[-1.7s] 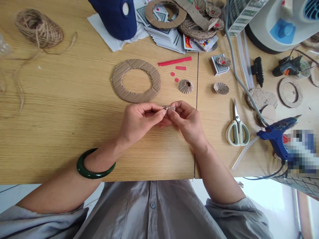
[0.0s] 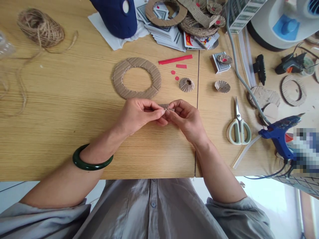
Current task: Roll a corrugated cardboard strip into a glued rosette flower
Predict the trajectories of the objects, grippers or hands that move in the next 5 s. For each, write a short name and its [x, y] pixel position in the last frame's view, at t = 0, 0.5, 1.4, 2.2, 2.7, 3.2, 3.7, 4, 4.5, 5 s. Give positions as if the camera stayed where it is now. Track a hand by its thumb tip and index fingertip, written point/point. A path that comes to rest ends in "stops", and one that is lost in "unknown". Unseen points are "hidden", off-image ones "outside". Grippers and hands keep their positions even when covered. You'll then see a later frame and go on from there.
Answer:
right hand: [164, 110]/[169, 109] [164, 107]/[168, 109] [165, 108]/[168, 111] [166, 107]/[169, 109] [166, 109]/[170, 110] [165, 106]/[168, 110] [164, 108]/[169, 111] [163, 107]/[169, 111] [166, 106]/[170, 110] [167, 105]/[169, 109]

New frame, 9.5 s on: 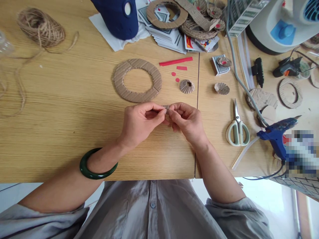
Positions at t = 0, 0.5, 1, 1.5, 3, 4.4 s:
left hand: [166, 112]/[167, 113] [166, 109]/[167, 112] [167, 112]/[169, 116] [170, 115]/[173, 115] [170, 113]/[170, 102] [166, 113]/[166, 113]

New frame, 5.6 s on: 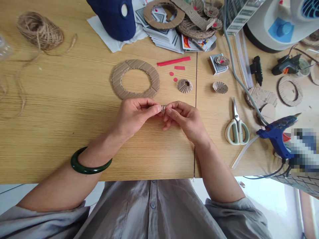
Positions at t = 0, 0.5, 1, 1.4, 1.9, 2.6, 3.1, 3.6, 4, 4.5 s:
left hand: [162, 107]/[162, 109] [167, 112]/[165, 109] [164, 110]/[165, 109] [163, 110]/[164, 110] [164, 111]/[167, 111] [163, 108]/[164, 109] [162, 108]/[163, 106] [163, 107]/[163, 106] [166, 108]/[165, 105] [164, 104]/[164, 105]
right hand: [165, 108]/[166, 112] [164, 110]/[167, 113] [163, 109]/[166, 113] [162, 109]/[165, 112] [160, 109]/[167, 112] [161, 109]/[166, 112] [165, 111]/[162, 111] [165, 111]/[159, 112] [168, 110]/[162, 114] [167, 110]/[161, 111]

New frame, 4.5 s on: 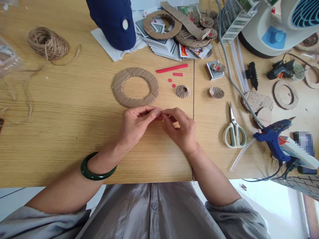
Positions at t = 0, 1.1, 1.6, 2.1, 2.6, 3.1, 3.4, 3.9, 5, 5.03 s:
left hand: [162, 110]/[162, 111] [159, 112]/[164, 113] [159, 111]/[162, 112] [158, 104]/[165, 105] [165, 113]/[165, 111] [161, 109]/[159, 108] [161, 109]/[159, 107] [162, 111]/[160, 109] [165, 113]/[165, 113] [165, 113]/[165, 112]
right hand: [165, 116]/[160, 117] [160, 113]/[161, 118] [159, 113]/[159, 118] [169, 111]/[173, 119] [167, 111]/[169, 110] [166, 109]/[169, 113] [162, 112]/[167, 114] [164, 113]/[168, 113] stops

